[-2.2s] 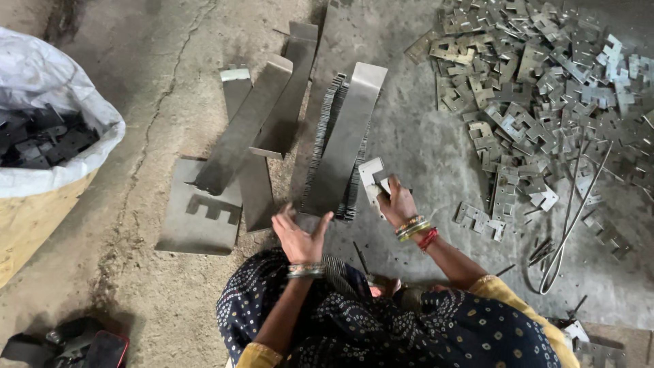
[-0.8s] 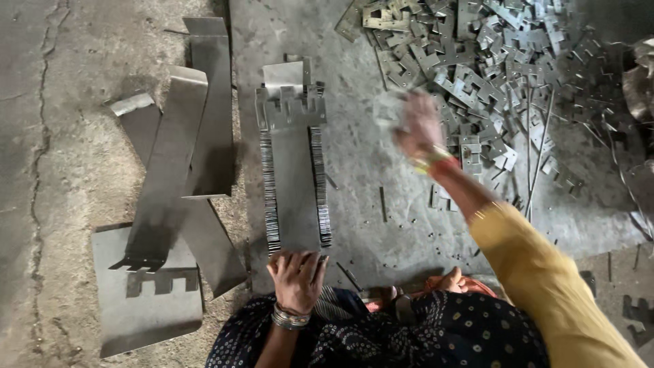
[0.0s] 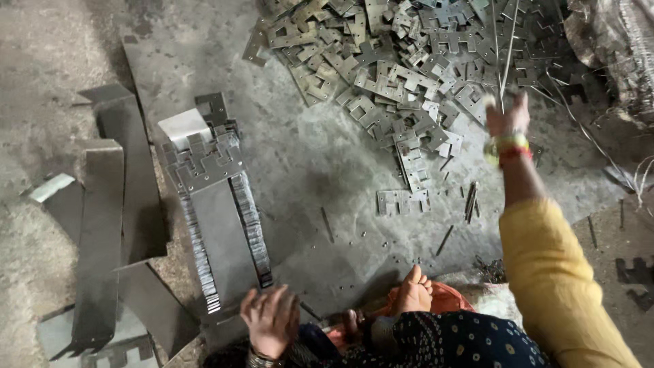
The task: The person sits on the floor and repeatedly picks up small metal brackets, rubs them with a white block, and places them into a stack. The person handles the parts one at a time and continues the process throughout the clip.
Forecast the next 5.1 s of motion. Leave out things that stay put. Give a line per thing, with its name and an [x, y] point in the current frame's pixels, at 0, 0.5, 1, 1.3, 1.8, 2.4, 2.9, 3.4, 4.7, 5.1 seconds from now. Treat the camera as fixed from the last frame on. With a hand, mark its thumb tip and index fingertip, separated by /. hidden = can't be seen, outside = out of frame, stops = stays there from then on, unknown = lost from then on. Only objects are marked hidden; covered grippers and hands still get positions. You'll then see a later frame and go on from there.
long metal wire tongs: [504, 56] [474, 64] [429, 165] [442, 196] [466, 143] stops
shiny notched metal bracket: hidden hidden hidden hidden hidden hidden hidden [338, 159] [296, 223] [296, 222]
flat metal striking piece: hidden hidden hidden hidden hidden hidden hidden hidden [324, 211] [342, 223]
left hand: [297, 302]/[291, 295] [338, 284]/[335, 278] [340, 282]/[336, 279] [336, 280]/[330, 277] [357, 181]/[332, 179] [357, 176]/[323, 173] [353, 176]/[319, 171] [340, 178]/[323, 173] [288, 225]/[282, 232] [289, 228]/[283, 232]
right hand: [494, 103]/[502, 100] [460, 106]/[461, 101] [425, 228]/[432, 205] [444, 250]/[449, 222] [401, 162]/[404, 143] [400, 154]/[404, 150] [400, 199]/[402, 185] [395, 200]/[403, 186] [341, 245]/[344, 224] [347, 244]/[349, 227]

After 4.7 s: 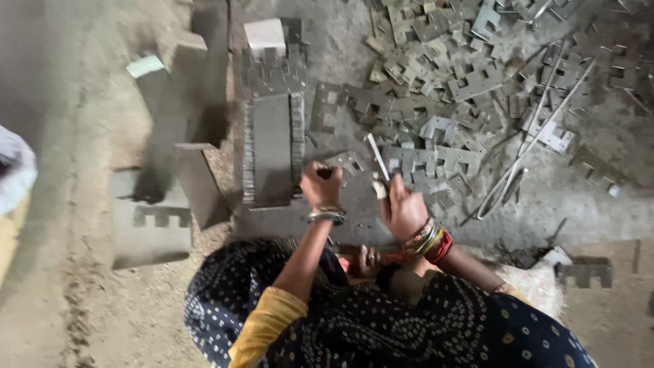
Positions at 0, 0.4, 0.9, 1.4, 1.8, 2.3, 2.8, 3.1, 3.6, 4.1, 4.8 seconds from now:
stack of notched metal brackets: hidden hidden hidden hidden hidden hidden hidden hidden [368, 156] [371, 177] [376, 186]
shiny notched metal bracket: [345, 165] [345, 164] [347, 165] [347, 163] [350, 164] [360, 135] [164, 113] hidden hidden hidden hidden
flat metal striking piece: [378, 158] [394, 172] [370, 157] [387, 179] [367, 167] [484, 184] hidden hidden hidden hidden hidden
left hand: [338, 164]/[330, 169] [337, 168]/[330, 170] [341, 165]/[332, 167] [341, 166]/[333, 169] [345, 167]/[336, 170] [333, 151]/[330, 151] [159, 148]/[164, 147] [118, 150]/[136, 140] [349, 138]/[378, 138] [346, 157]/[369, 159] [349, 165]/[367, 167]
right hand: [384, 195]/[393, 176] [392, 194]/[400, 177] [386, 193]/[391, 171] [387, 194]/[392, 184] [391, 198]/[393, 189] [492, 170]/[494, 162] [479, 170]/[480, 164] [490, 156]/[479, 163] [433, 167]/[437, 153] [427, 178]/[424, 156] [424, 168]/[416, 152]

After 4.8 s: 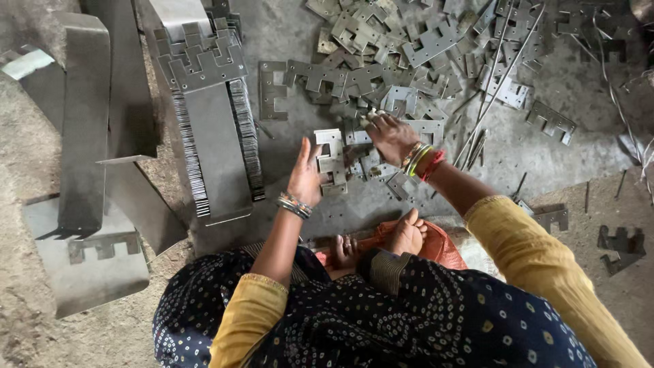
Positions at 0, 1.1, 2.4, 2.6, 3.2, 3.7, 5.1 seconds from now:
stack of notched metal brackets: [330, 160] [330, 171] [314, 153] [312, 153] [334, 155] [350, 163] [347, 184]
left hand: [297, 144]/[319, 140] [299, 148]/[330, 151] [276, 148]/[309, 136] [278, 144]/[314, 135] [301, 130]/[333, 130] [343, 156]/[343, 141] [344, 166]/[352, 162]
right hand: [377, 133]/[366, 117] [376, 168]/[367, 147] [354, 67]/[355, 39] [378, 54]/[383, 27] [369, 158]/[362, 152] [381, 166]/[371, 160] [374, 109]/[358, 91]

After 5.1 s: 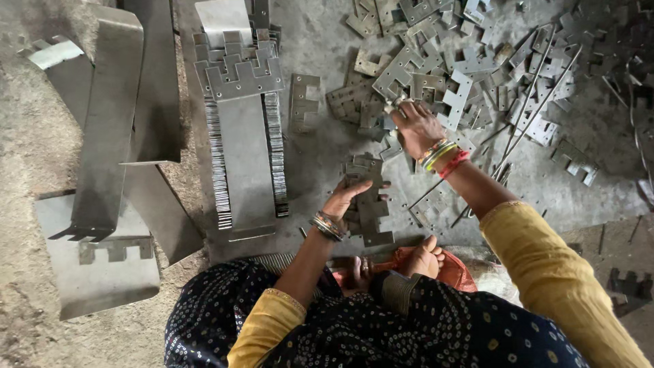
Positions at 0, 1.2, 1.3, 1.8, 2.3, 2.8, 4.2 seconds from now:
stack of notched metal brackets: [368, 199] [368, 180] [367, 188] [367, 187] [356, 183] [349, 173] [344, 179]
left hand: [368, 182]/[374, 178] [333, 149]/[370, 154] [335, 152]/[378, 161] [371, 174]/[375, 169] [333, 154]/[364, 162] [330, 160]/[349, 157] [321, 173]/[350, 165]
right hand: [403, 129]/[389, 110] [397, 170]/[393, 159] [402, 161]/[397, 140] [451, 100]/[459, 91] [420, 95]/[396, 71] [402, 125]/[390, 109] [395, 93]/[399, 68]

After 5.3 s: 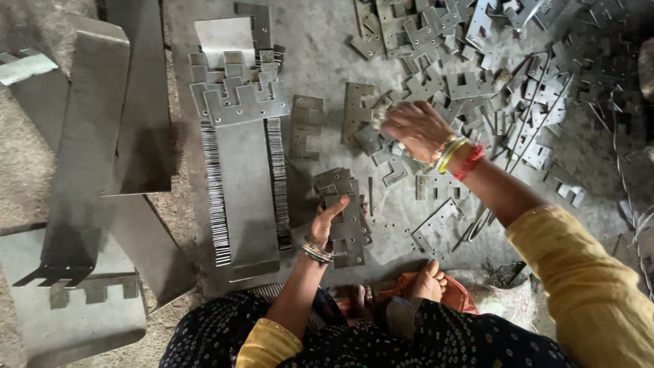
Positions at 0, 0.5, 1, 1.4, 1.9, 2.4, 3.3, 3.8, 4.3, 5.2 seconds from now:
dull notched metal bracket: [357, 112] [357, 112] [357, 112] [355, 121] [362, 128] hidden hidden hidden hidden hidden
left hand: [330, 203]/[348, 196] [333, 204]/[340, 196] [330, 208]/[338, 195] [334, 204]/[349, 201] [340, 208]/[351, 207] [332, 202]/[349, 201] [340, 213]/[344, 202] [334, 214]/[354, 210] [324, 206]/[343, 204] [341, 214]/[352, 207]
right hand: [404, 139]/[383, 128] [404, 150]/[387, 127] [387, 131]/[357, 124] [380, 122]/[349, 113] [371, 113]/[356, 111] [402, 161]/[407, 135] [405, 173]/[395, 161] [438, 171]/[429, 163] [418, 183]/[420, 155] [419, 162]/[440, 147]

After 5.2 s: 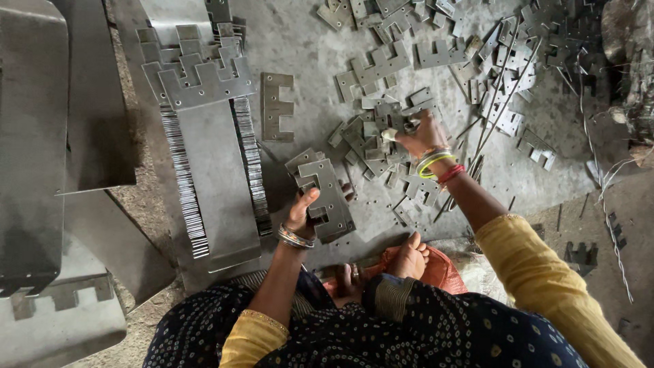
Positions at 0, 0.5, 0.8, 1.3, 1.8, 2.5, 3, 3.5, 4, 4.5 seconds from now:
left hand: [316, 192]/[328, 184] [304, 184]/[328, 182] [314, 192]/[320, 185] [304, 184]/[321, 177] [312, 184]/[319, 171] [294, 181]/[315, 174] [305, 186]/[326, 186] [311, 189]/[328, 183] [315, 195]/[327, 178] [326, 191]/[338, 175]
right hand: [394, 135]/[414, 118] [381, 151]/[376, 136] [375, 126]/[399, 99] [373, 125]/[393, 102] [383, 130]/[382, 108] [378, 159]/[366, 150] [418, 114]/[408, 111] [403, 150]/[402, 126] [417, 133]/[416, 115] [426, 126]/[423, 121]

